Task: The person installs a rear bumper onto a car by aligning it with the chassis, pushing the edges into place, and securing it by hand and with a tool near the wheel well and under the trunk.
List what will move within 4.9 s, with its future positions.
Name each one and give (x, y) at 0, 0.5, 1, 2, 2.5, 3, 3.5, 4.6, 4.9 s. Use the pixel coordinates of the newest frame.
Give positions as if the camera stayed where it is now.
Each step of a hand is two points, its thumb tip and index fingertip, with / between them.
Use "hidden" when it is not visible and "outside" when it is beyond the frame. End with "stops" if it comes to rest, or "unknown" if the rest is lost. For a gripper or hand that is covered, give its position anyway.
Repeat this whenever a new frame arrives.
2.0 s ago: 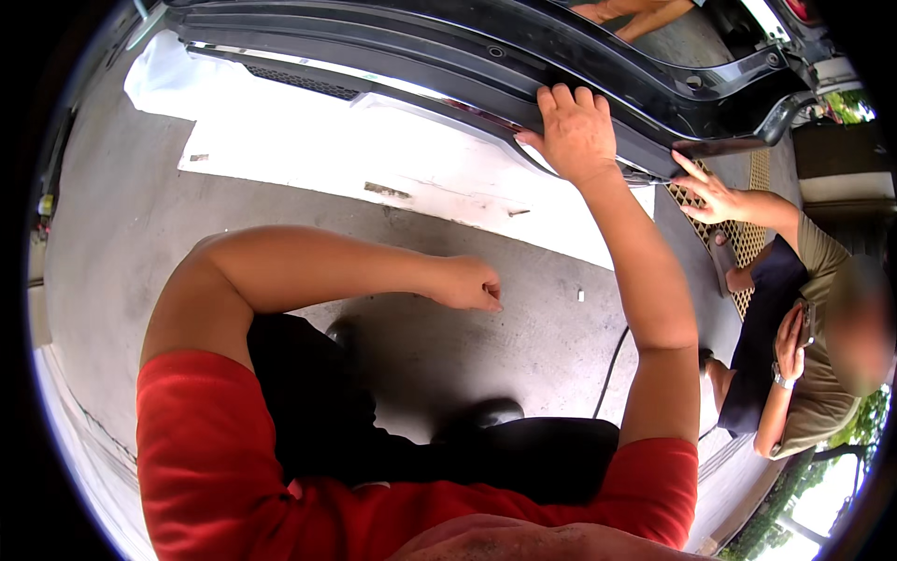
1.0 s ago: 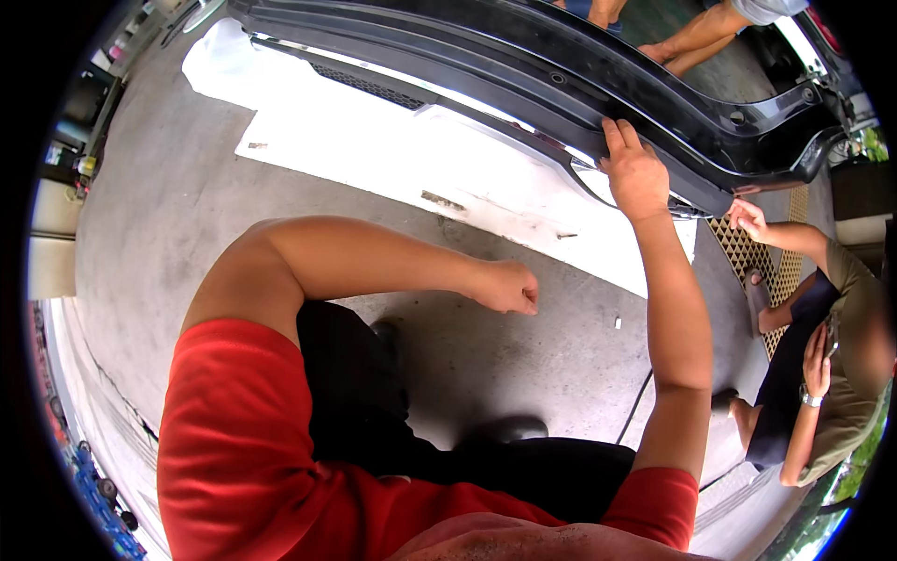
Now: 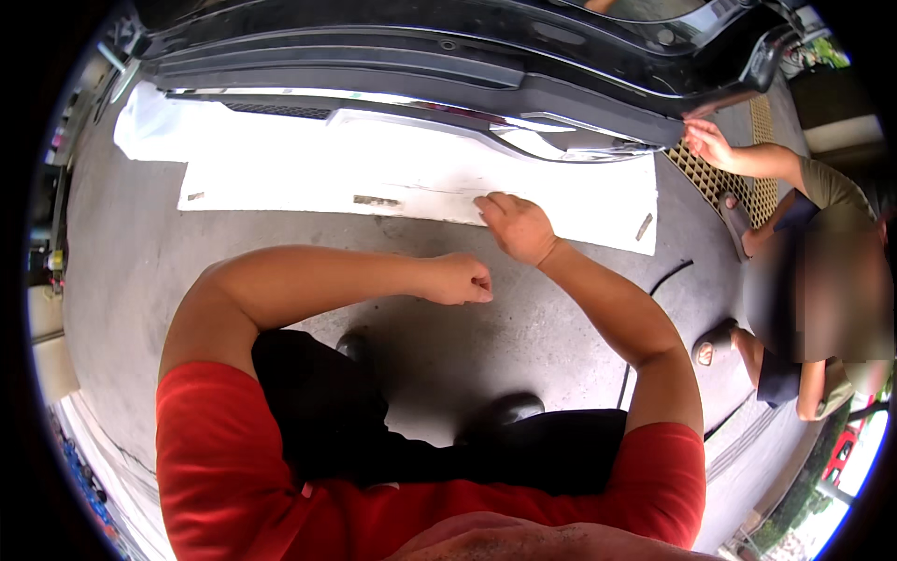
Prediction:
black rear bumper with chrome trim: (435, 63) (435, 63) (435, 63) (435, 63) (435, 63) (435, 63) (435, 63) (229, 115) (208, 91)
left hand: (489, 298)/(482, 296) (495, 286)/(488, 293) (365, 367)/(366, 355) unknown
right hand: (497, 222)/(484, 201) (487, 251)/(494, 250) (576, 426)/(561, 420) (172, 189)/(232, 192) unknown

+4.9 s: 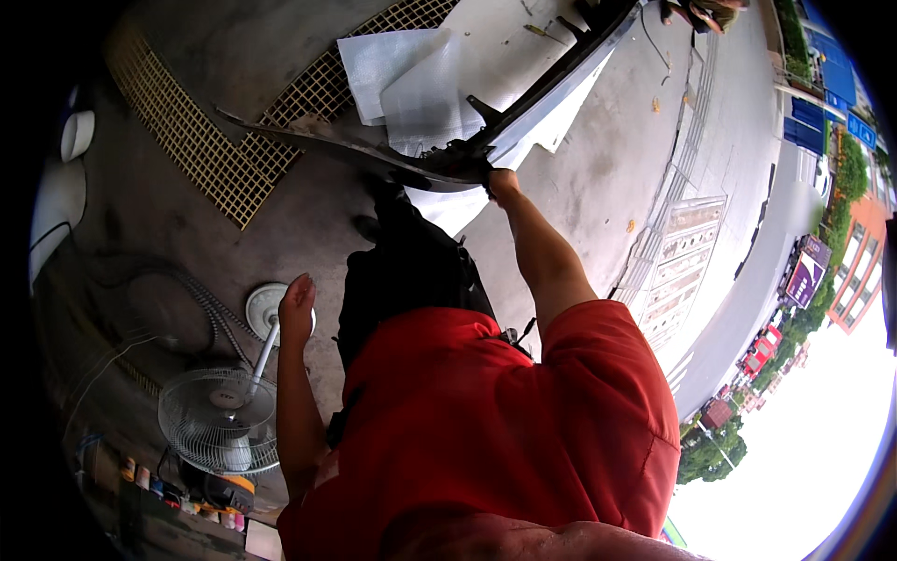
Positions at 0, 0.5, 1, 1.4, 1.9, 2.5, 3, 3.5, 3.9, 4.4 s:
black rear bumper with chrome trim: (521, 119) (523, 79) (476, 25) (453, 1) outside outside outside hidden hidden hidden
left hand: (311, 287)/(308, 276) (267, 92)/(226, 101) (276, 26)/(232, 44) (211, 32)/(207, 37) outside unknown
right hand: (490, 185)/(485, 193) (502, 146)/(500, 155) (481, 127)/(480, 131) (431, 96)/(428, 98) outside outside outside outside outside outside

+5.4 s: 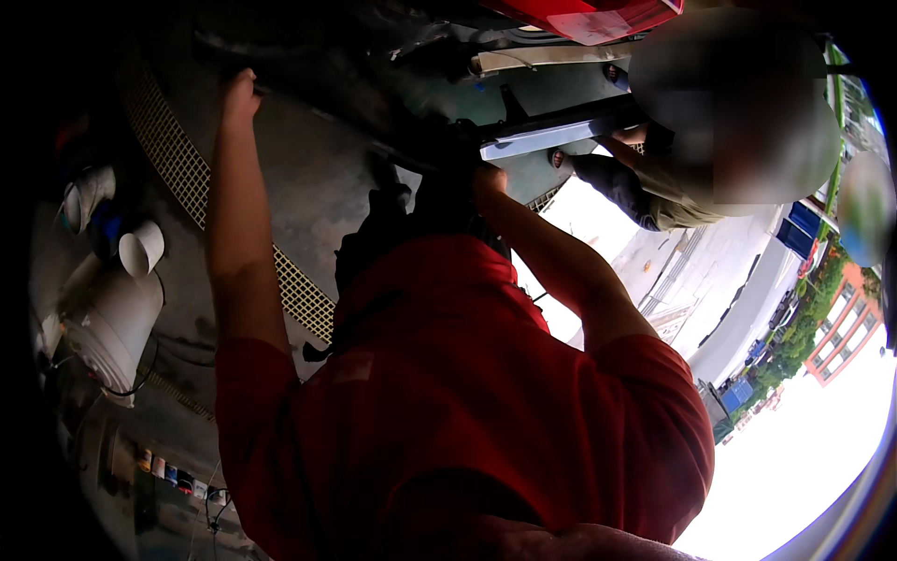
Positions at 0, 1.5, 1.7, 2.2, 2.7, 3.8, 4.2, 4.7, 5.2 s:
black rear bumper with chrome trim: (484, 137) (478, 125) (479, 116) (442, 120) (395, 100) (272, 49) (289, 28) (280, 64) (270, 83)
left hand: (253, 72)/(254, 65) (246, 52)/(249, 49) (246, 48)/(249, 44) (251, 39)/(239, 42) (266, 32)/(240, 32) (257, 40)/(217, 35) (279, 10)/outside (257, 75)/(256, 77) (250, 96)/(249, 99)
right hand: (475, 194)/(477, 190) (467, 167)/(466, 163) (470, 166)/(471, 162) (471, 165)/(474, 159) (481, 156)/(481, 158) (294, 24)/(298, 11) (304, 32)/(310, 28) (297, 66)/(304, 69) (285, 66)/(292, 72)

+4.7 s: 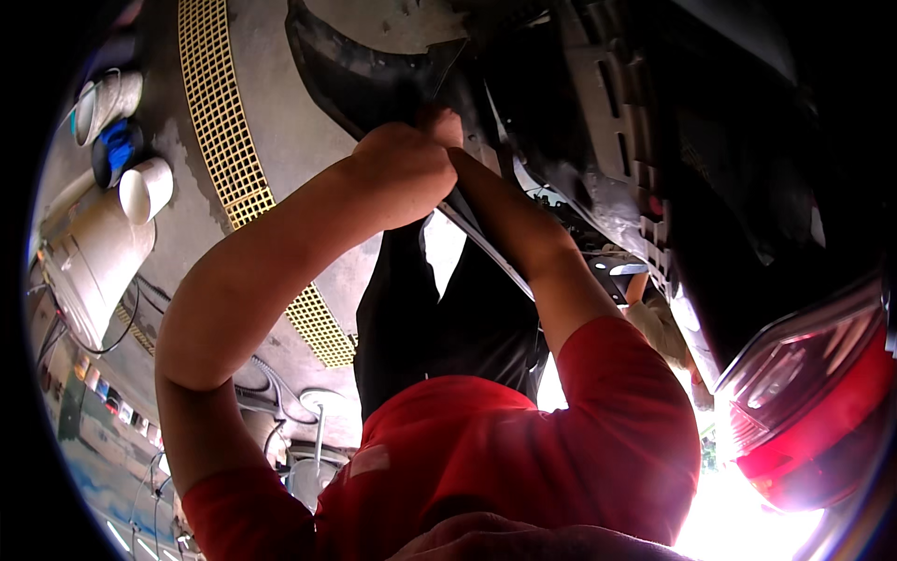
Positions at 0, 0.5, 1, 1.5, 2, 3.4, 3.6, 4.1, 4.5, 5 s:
black rear bumper with chrome trim: (399, 95) (383, 125) (389, 112) (403, 93) (419, 84) (481, 179) (485, 193) (480, 195) (471, 189) (464, 186)
left hand: (415, 185)/(411, 186) (405, 234)/(401, 235) (409, 211)/(405, 210) (420, 188)/(413, 190) (402, 173)/(400, 173) (486, 130)/(485, 123) (488, 129)/(489, 123) (481, 125)/(481, 122) (477, 106)/(478, 105) (453, 124)/(458, 113)
right hand: (421, 113)/(425, 118) (413, 115)/(416, 124) (416, 110)/(415, 114) (437, 118)/(439, 121) (438, 133)/(439, 133) (498, 197)/(502, 183) (513, 208)/(518, 194) (504, 198)/(505, 188) (480, 152)/(477, 148) (485, 160)/(484, 151)

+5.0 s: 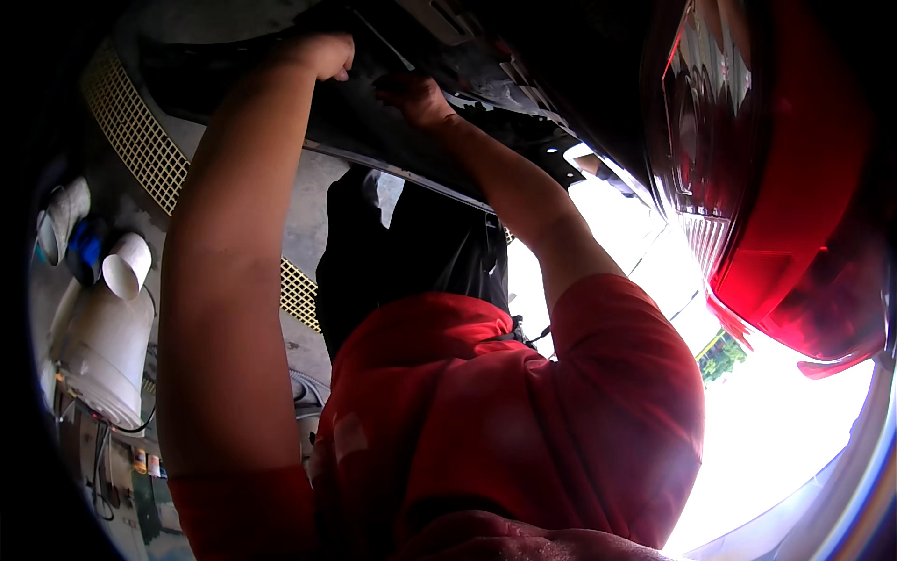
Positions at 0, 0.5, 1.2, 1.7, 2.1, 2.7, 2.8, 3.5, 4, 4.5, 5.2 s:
left hand: (341, 75)/(343, 65) (361, 69)/(356, 69) (349, 81)/(354, 75) (344, 90)/(350, 84) (353, 87)/(357, 81) (356, 91)/(359, 85) (356, 90)/(358, 84) (364, 87)/(367, 81) (359, 81)/(362, 73) (354, 79)/(358, 72) (367, 81)/(370, 75)

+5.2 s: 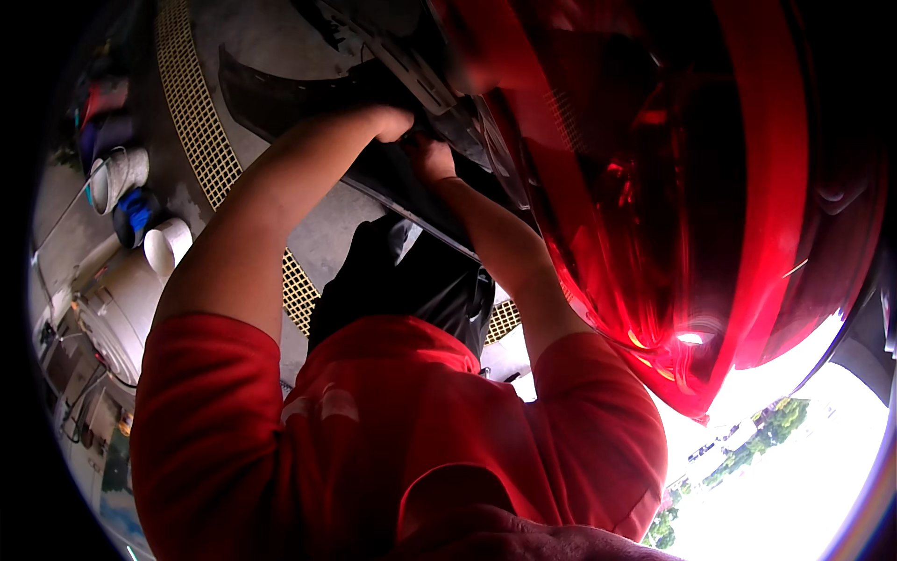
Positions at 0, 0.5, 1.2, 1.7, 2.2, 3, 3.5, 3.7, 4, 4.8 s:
left hand: (401, 138)/(405, 133) (403, 139)/(408, 135) (403, 139)/(408, 135) (404, 140)/(409, 136) (409, 138)/(413, 133) (411, 135)/(415, 129) (414, 131)/(417, 125) (412, 131)/(416, 125) (411, 124)/(414, 115) (417, 121)/(420, 114)

